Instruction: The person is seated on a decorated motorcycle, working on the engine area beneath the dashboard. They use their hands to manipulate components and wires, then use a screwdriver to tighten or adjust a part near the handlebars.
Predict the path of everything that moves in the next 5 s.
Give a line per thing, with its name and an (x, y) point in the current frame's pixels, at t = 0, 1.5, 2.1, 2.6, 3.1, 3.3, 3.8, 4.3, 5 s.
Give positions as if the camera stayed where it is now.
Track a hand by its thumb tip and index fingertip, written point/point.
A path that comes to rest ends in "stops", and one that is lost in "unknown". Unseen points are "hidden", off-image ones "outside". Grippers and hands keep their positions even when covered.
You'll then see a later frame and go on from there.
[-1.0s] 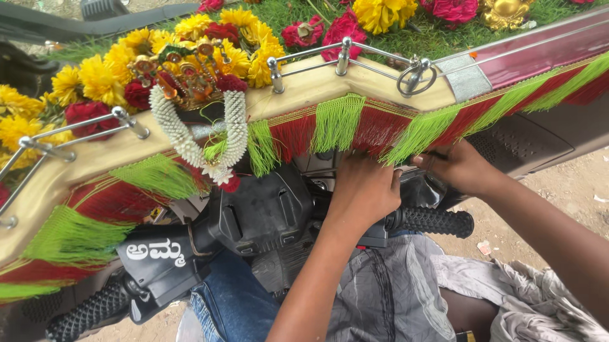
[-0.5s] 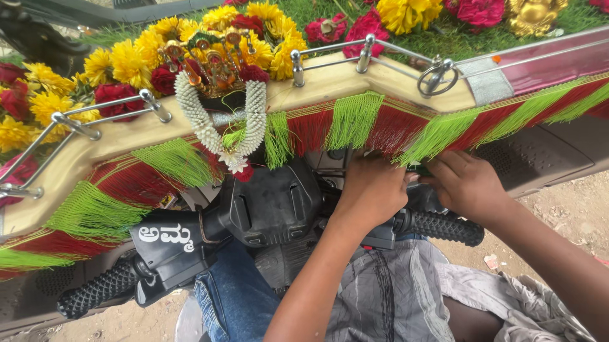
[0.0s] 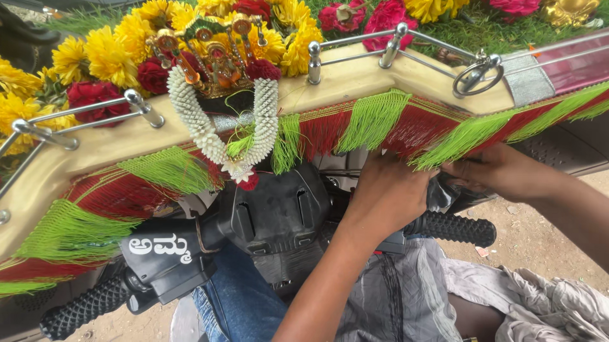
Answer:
green-handled screwdriver: (390, 173) (402, 163) (195, 270) (146, 215) (141, 223) (141, 227) (139, 221) (141, 218) (149, 210)
left hand: (430, 176)/(433, 162) (440, 190)/(438, 171) (211, 303)/(212, 272) (148, 222)/(154, 206) (134, 236)/(153, 202) (131, 240)/(151, 207) (133, 240)/(149, 221) (134, 235)/(149, 223) (138, 234)/(148, 224)
right hand: (449, 165)/(440, 159) (449, 162)/(440, 165) outside (402, 184)/(400, 175) (419, 175)/(415, 170) (421, 175)/(418, 172) (363, 187)/(354, 180) (230, 176)/(218, 167) (237, 154)/(232, 168)

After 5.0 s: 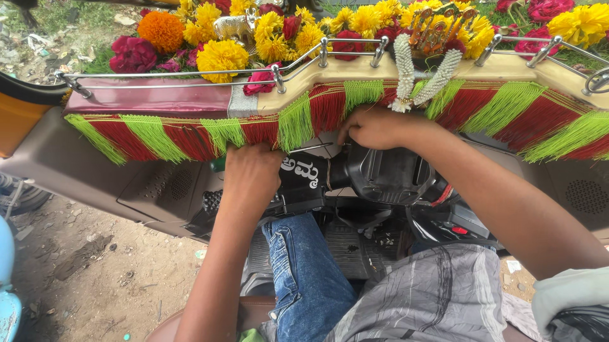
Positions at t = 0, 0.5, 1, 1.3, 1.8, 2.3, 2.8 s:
green-handled screwdriver: (278, 154) (278, 154) (283, 152) (282, 152) (283, 151) (258, 161) (257, 161)
right hand: (353, 133)/(342, 145) (353, 132)/(342, 143) (352, 131)/(341, 141) (351, 130)/(343, 137) (349, 134)/(343, 138) (341, 150)/(345, 145) (337, 147)/(343, 140)

